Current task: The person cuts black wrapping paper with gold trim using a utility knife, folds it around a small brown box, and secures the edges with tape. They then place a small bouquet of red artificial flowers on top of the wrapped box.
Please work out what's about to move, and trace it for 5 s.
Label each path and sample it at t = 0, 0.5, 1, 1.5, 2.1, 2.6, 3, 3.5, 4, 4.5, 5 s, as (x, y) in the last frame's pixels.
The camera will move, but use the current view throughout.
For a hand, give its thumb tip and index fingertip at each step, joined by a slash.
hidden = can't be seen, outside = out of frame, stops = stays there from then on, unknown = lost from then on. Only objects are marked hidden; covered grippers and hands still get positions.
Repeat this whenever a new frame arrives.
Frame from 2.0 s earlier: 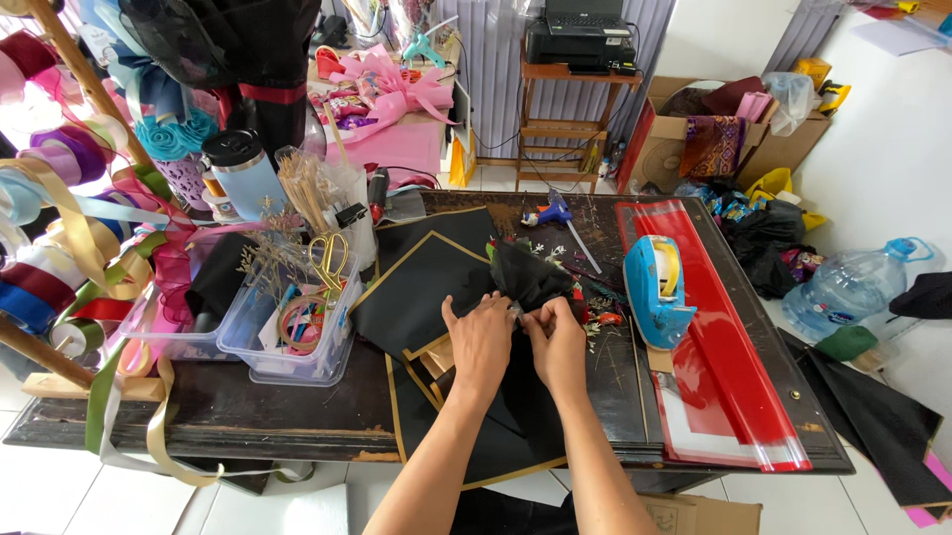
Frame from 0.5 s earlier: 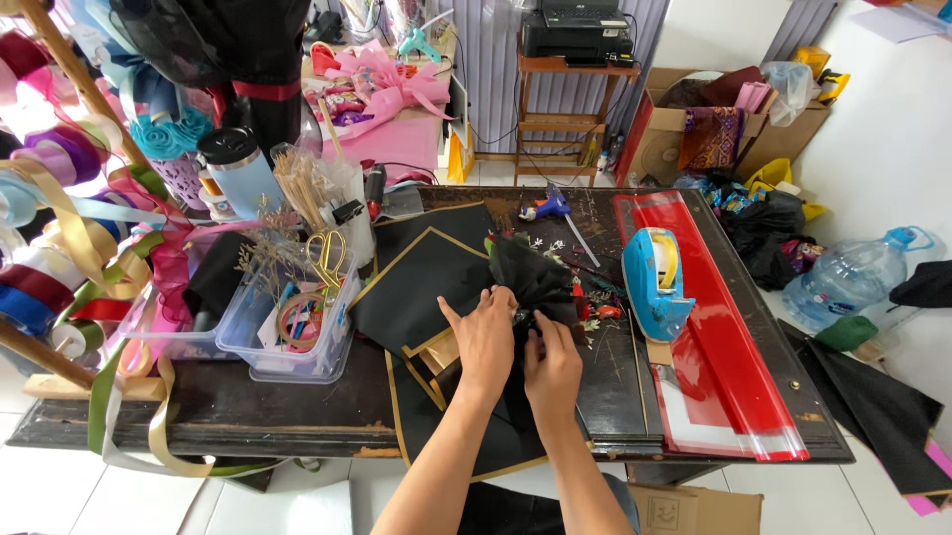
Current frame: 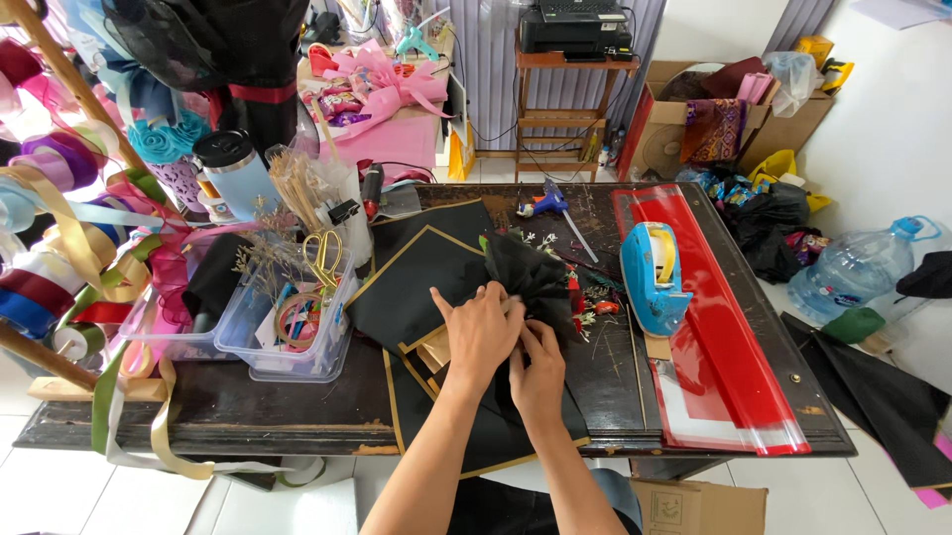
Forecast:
black-wrapped box bouquet with red flowers: (506, 308) (505, 303) (505, 306) (511, 307) (513, 311) (498, 306) (497, 305) (500, 306) (502, 307) (501, 317) (482, 337)
left hand: (505, 306)/(503, 310) (505, 299)/(497, 301) (503, 299)/(497, 305) (499, 305)/(495, 306) (512, 320)/(500, 299) (505, 332)/(485, 274) (506, 335)/(485, 283) (513, 330)/(498, 297) (509, 334)/(499, 298) (487, 302)/(475, 290) (450, 348)/(453, 330)
right hand: (518, 344)/(514, 321) (510, 342)/(516, 317) (511, 343)/(515, 319) (683, 283)/(692, 287) (701, 317)/(704, 325) (500, 303)/(496, 278) (507, 288)/(516, 283) (510, 291)/(519, 281) (515, 304)/(522, 275) (502, 380)/(515, 350) (522, 366)/(516, 348)

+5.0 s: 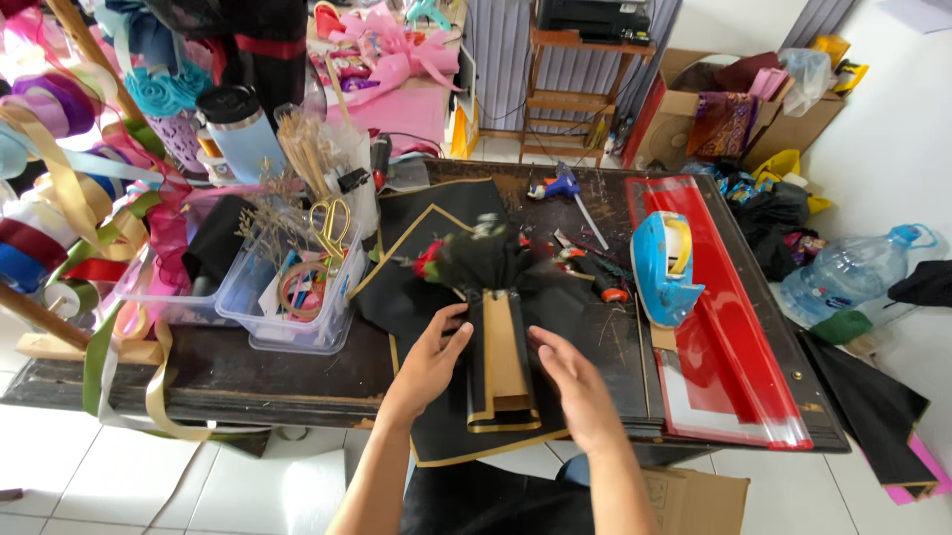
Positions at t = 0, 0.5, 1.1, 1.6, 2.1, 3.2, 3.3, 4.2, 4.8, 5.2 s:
black-wrapped box bouquet with red flowers: (498, 315) (516, 316) (499, 311) (506, 307) (499, 313) (521, 340) (519, 318) (500, 284) stops
small black gold-trimmed wrapping sheet: (421, 290) (421, 290) (421, 290) (421, 290) (421, 290) (421, 290) (421, 290) (421, 290) (459, 286) (456, 258)
left hand: (467, 325)/(467, 306) (495, 317)/(477, 300) (487, 306)/(494, 304) (497, 298)/(502, 305) (503, 295)/(474, 297) (504, 324)/(481, 309) (507, 321)/(483, 305) (456, 328)/(455, 312) (476, 350)/(465, 325) (476, 350)/(469, 321)
right hand: (541, 347)/(531, 328) (537, 352)/(544, 331) (538, 425)/(549, 381) (507, 390)/(506, 386) (575, 354)/(585, 313) (536, 317)/(555, 325) (542, 299)/(552, 312) (561, 314)/(549, 316) (558, 325)/(548, 326) (557, 330)/(546, 330)

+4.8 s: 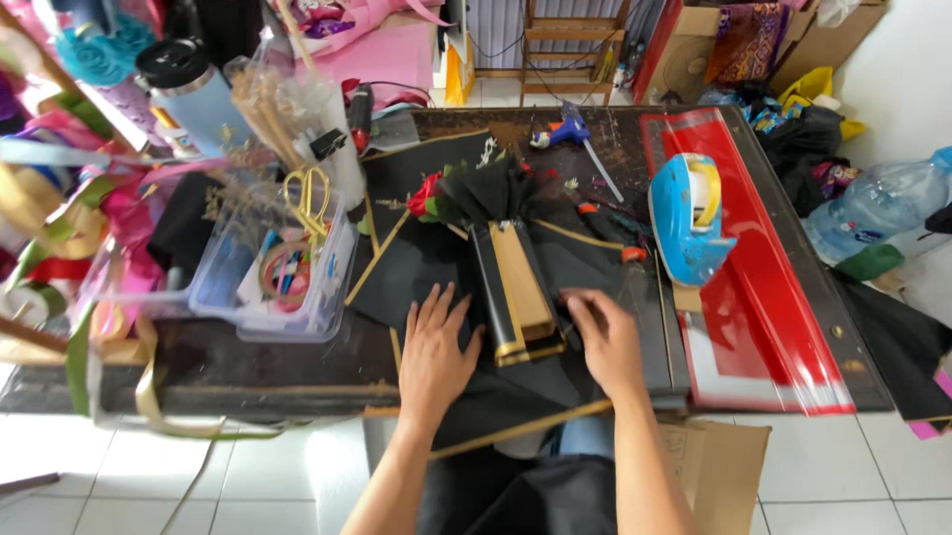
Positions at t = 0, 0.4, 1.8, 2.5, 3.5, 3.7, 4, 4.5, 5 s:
black-wrapped box bouquet with red flowers: (506, 253) (506, 253) (539, 237) (585, 240) (603, 229) (593, 230) (637, 202) (685, 136) (844, 247)
small black gold-trimmed wrapping sheet: (449, 275) (447, 252) (467, 285) (456, 285) (449, 281) (444, 307) (472, 295) (483, 296) (493, 288)
left hand: (482, 327)/(469, 301) (482, 327)/(473, 295) (448, 315)/(433, 297) (392, 311)/(380, 309) (425, 305)/(349, 261) (426, 321)/(349, 278) (461, 316)/(452, 282) (464, 307)/(443, 284) (468, 306)/(447, 277)
right hand: (571, 298)/(560, 298) (570, 303)/(559, 301) (550, 311)/(581, 290) (581, 323)/(616, 313) (596, 311)/(635, 303) (585, 305)/(619, 298) (624, 290)/(666, 283) (657, 224)/(700, 219) (800, 313)/(852, 324)

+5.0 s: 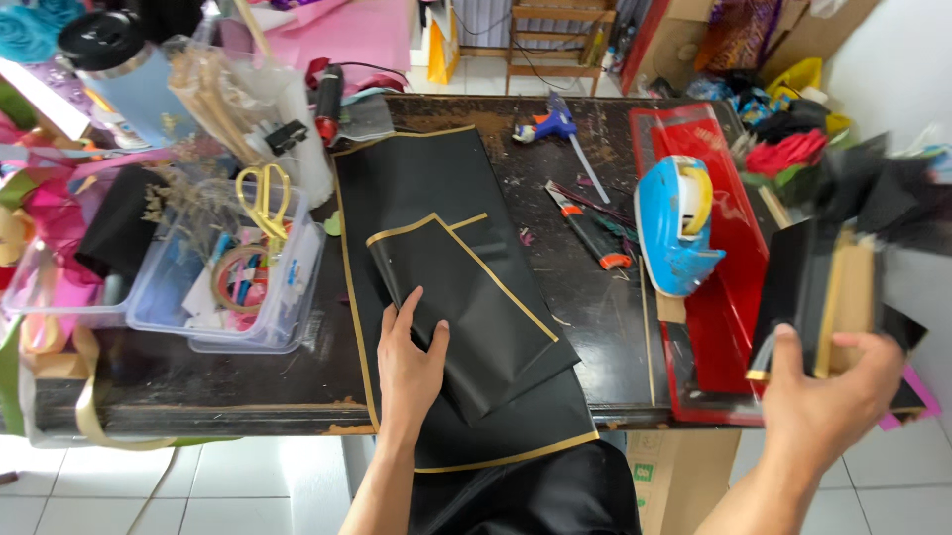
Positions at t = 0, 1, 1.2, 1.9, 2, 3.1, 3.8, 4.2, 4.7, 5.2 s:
black-wrapped box bouquet with red flowers: (833, 260) (766, 291) stops
small black gold-trimmed wrapping sheet: (466, 312) (470, 299) (471, 319) (439, 290) (434, 296) (451, 294) (441, 291) (440, 289) stops
left hand: (441, 321)/(417, 287) (469, 350)/(386, 292) (404, 337)/(362, 289) (437, 344)/(432, 329) (461, 371)/(451, 344) (418, 305)/(401, 294) (401, 299)/(389, 291) (396, 296)/(388, 289) (495, 306)/(497, 281) (494, 314)/(506, 287)
right hand: (786, 330)/(840, 345) (529, 346)/(562, 281) (540, 347)/(545, 274) (456, 343)/(464, 300) (467, 339)/(475, 306) (475, 339)/(485, 294) (463, 335)/(480, 286) (455, 339)/(474, 290) (481, 381)/(498, 323) (570, 253)/(588, 226)

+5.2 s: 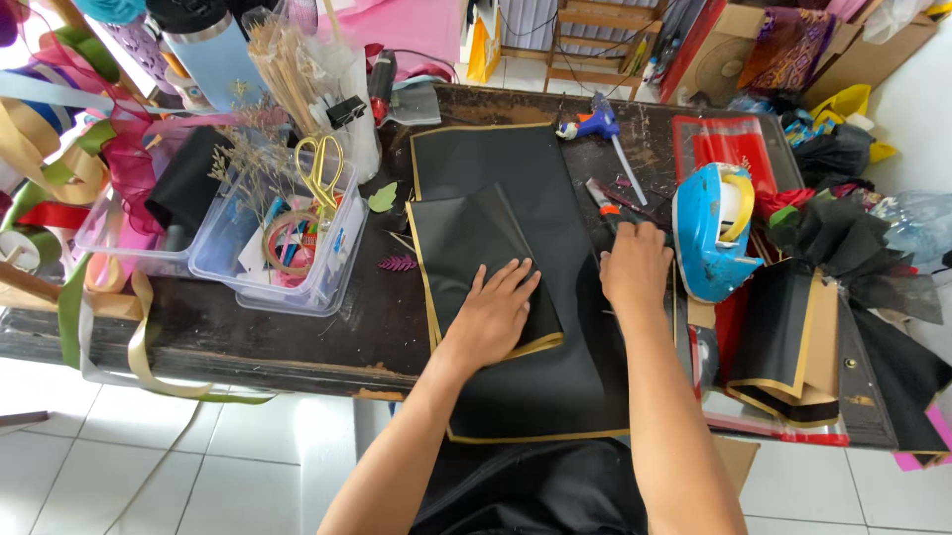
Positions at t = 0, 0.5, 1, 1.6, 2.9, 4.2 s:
orange and black utility knife: (614, 218) (621, 236) (625, 240) (625, 240) (591, 398) (576, 325)
left hand: (526, 303)/(538, 278) (526, 324)/(539, 273) (510, 304)/(538, 274) (532, 302)/(540, 279) (543, 304)/(543, 278) (544, 297)/(541, 276)
right hand: (604, 252)/(624, 228) (621, 261)/(629, 231) (541, 339)/(525, 339) (553, 335)/(545, 333) (592, 427)/(599, 390) (576, 348)/(573, 323)

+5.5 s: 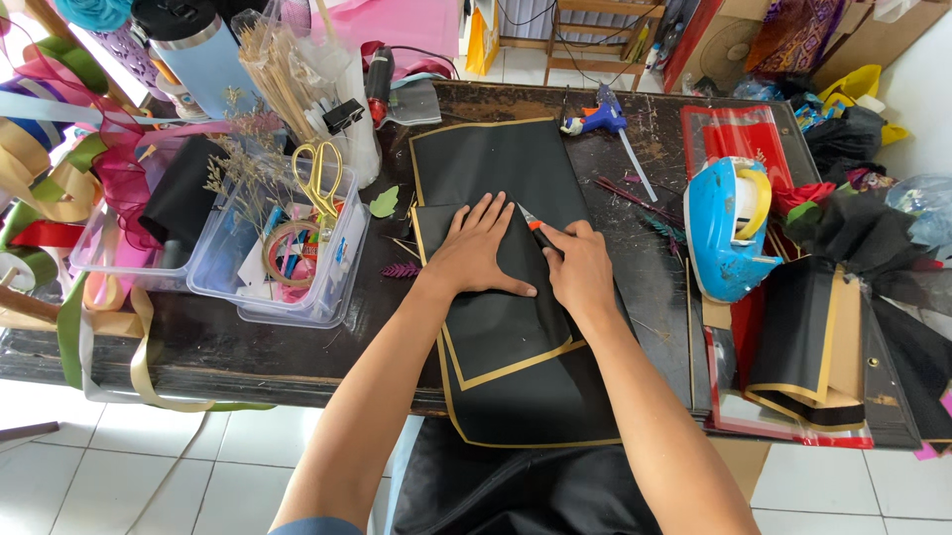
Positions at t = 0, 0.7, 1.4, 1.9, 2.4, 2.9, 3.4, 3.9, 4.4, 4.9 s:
black-wrapped box bouquet with red flowers: (818, 297) (818, 297) (818, 297) (818, 297) (818, 297) (818, 297) (818, 297) (818, 297) (818, 297) (833, 313)
small black gold-trimmed wrapping sheet: (495, 294) (498, 295) (506, 318) (494, 320) (531, 288) (482, 320) (476, 305) (472, 287) (520, 315) (537, 315)
cut piece of black gold-trimmed paper: hidden hidden hidden hidden (575, 301) (578, 335) (582, 315) (593, 305) (603, 305) (607, 303)
orange and black utility knife: (541, 233) (541, 214) (677, 287) stops
left hand: (537, 297)/(512, 207) (537, 297)/(513, 208) (505, 391)/(500, 322) (491, 370)/(497, 360) (493, 308)/(486, 309) (463, 312)/(433, 253) (461, 313)/(460, 269) (437, 307)/(406, 258) (507, 337)/(491, 285) (525, 341)/(509, 300)
right hand: (545, 247)/(546, 229) (545, 234)/(545, 216) (613, 303)/(622, 289) (600, 326)/(611, 316) (581, 318)/(614, 285) (636, 311)/(654, 292) (635, 310)/(633, 298) (627, 310)/(616, 299) (618, 312)/(612, 292) (798, 350)/(863, 344)

